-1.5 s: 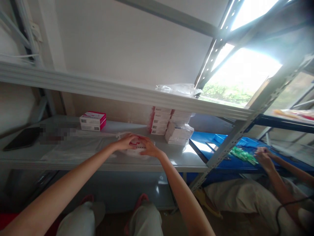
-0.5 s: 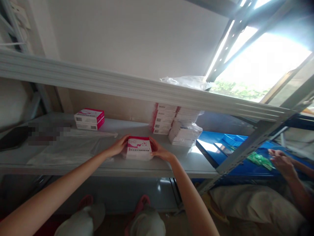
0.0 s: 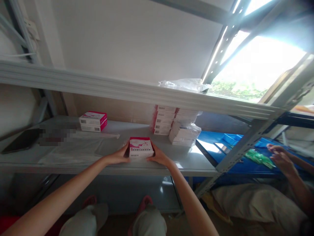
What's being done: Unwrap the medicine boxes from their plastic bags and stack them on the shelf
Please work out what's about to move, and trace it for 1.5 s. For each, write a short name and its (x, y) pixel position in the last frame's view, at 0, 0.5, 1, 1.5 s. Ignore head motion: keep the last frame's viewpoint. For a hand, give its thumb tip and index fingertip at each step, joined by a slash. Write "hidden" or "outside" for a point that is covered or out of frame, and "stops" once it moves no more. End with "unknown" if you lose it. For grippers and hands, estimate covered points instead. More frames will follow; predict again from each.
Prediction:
right hand: (146, 161)/(148, 139) (150, 163)/(147, 150) (153, 153)/(153, 133) (147, 158)/(146, 137)

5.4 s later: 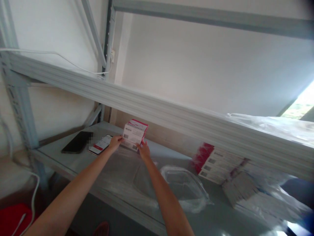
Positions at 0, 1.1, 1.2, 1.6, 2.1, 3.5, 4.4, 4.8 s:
clear plastic bag: (183, 188) (175, 182) (178, 184) (174, 182) (179, 186) (169, 178) (209, 205) (215, 227)
left hand: (125, 140)/(125, 140) (160, 189)/(164, 179) (163, 192)/(167, 181) (155, 184)/(155, 177) (157, 187)/(160, 182) (156, 177)/(154, 172) (197, 193)/(183, 191) (208, 197)/(193, 184)
right hand: (135, 143)/(138, 139) (206, 187)/(202, 179) (216, 197)/(214, 189) (209, 199)/(204, 193) (168, 185)/(167, 174) (204, 194)/(193, 193) outside outside/(309, 230)

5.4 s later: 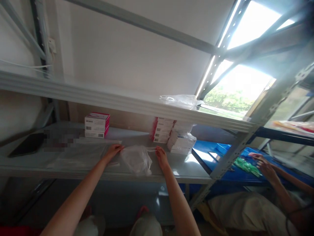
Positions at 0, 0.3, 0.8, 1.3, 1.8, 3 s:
clear plastic bag: (137, 159) (139, 162) (143, 162) (142, 158) (144, 160) (146, 161)
left hand: (125, 146)/(123, 150) (125, 148)/(124, 150) (127, 156)/(127, 154) (129, 145)/(131, 142) (135, 168)/(138, 168) (141, 171)/(141, 172)
right hand: (158, 149)/(158, 147) (156, 150)/(156, 148) (162, 148)/(160, 148) (151, 168)/(160, 153) (152, 166)/(150, 162) (154, 165)/(151, 161)

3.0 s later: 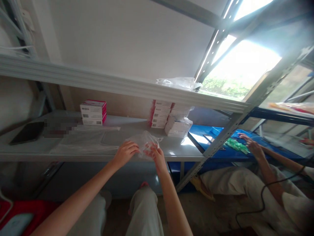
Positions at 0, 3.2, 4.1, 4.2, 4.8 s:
clear plastic bag: (144, 144) (138, 147) stops
left hand: (140, 152)/(139, 153) (124, 131)/(124, 131) (126, 133)/(122, 132) (126, 133)/(123, 132) (128, 135)/(127, 132)

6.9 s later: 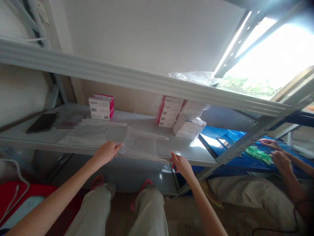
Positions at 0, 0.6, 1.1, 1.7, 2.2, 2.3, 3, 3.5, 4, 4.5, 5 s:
clear plastic bag: (140, 145) (141, 148) (139, 147) (139, 148) (136, 149) (136, 148) (135, 148) (134, 147) (124, 139) (90, 134) (91, 134)
left hand: (125, 145)/(117, 155) (121, 148)/(118, 155) (121, 149)/(120, 156) (119, 149)/(119, 156) (118, 151)/(117, 158) (118, 151)/(117, 158) (118, 153)/(118, 161) (116, 154)/(118, 162) (103, 149)/(107, 156) (62, 139)/(67, 145) (62, 139)/(65, 147)
right hand: (171, 152)/(171, 162) (162, 167)/(164, 171) (165, 167)/(164, 170) (167, 158)/(164, 151) (130, 131)/(130, 130) (130, 130)/(130, 130) (127, 128)/(128, 128) (125, 126)/(125, 128) (112, 113)/(113, 115) (80, 113)/(83, 114) (80, 116)/(85, 116)

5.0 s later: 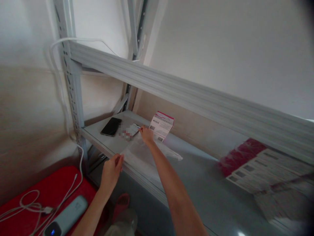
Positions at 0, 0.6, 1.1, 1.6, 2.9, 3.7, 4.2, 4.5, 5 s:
clear plastic bag: (145, 156) (144, 156) (151, 162) (148, 159) (146, 158) (148, 159) (151, 160) (150, 161) (153, 160)
left hand: (124, 156)/(123, 164) (122, 156)/(121, 162) (147, 156)/(147, 151) (150, 157)/(143, 146) (149, 158)/(144, 146) (148, 158)/(144, 147) (148, 158)/(143, 147) (148, 159)/(143, 147) (155, 146)/(156, 139)
right hand: (139, 129)/(141, 130) (138, 130)/(142, 129) (144, 138)/(144, 132) (146, 146)/(147, 138) (139, 143)/(137, 139) (154, 170)/(154, 155) (178, 189)/(182, 172) (151, 178)/(154, 160) (146, 176)/(148, 161)

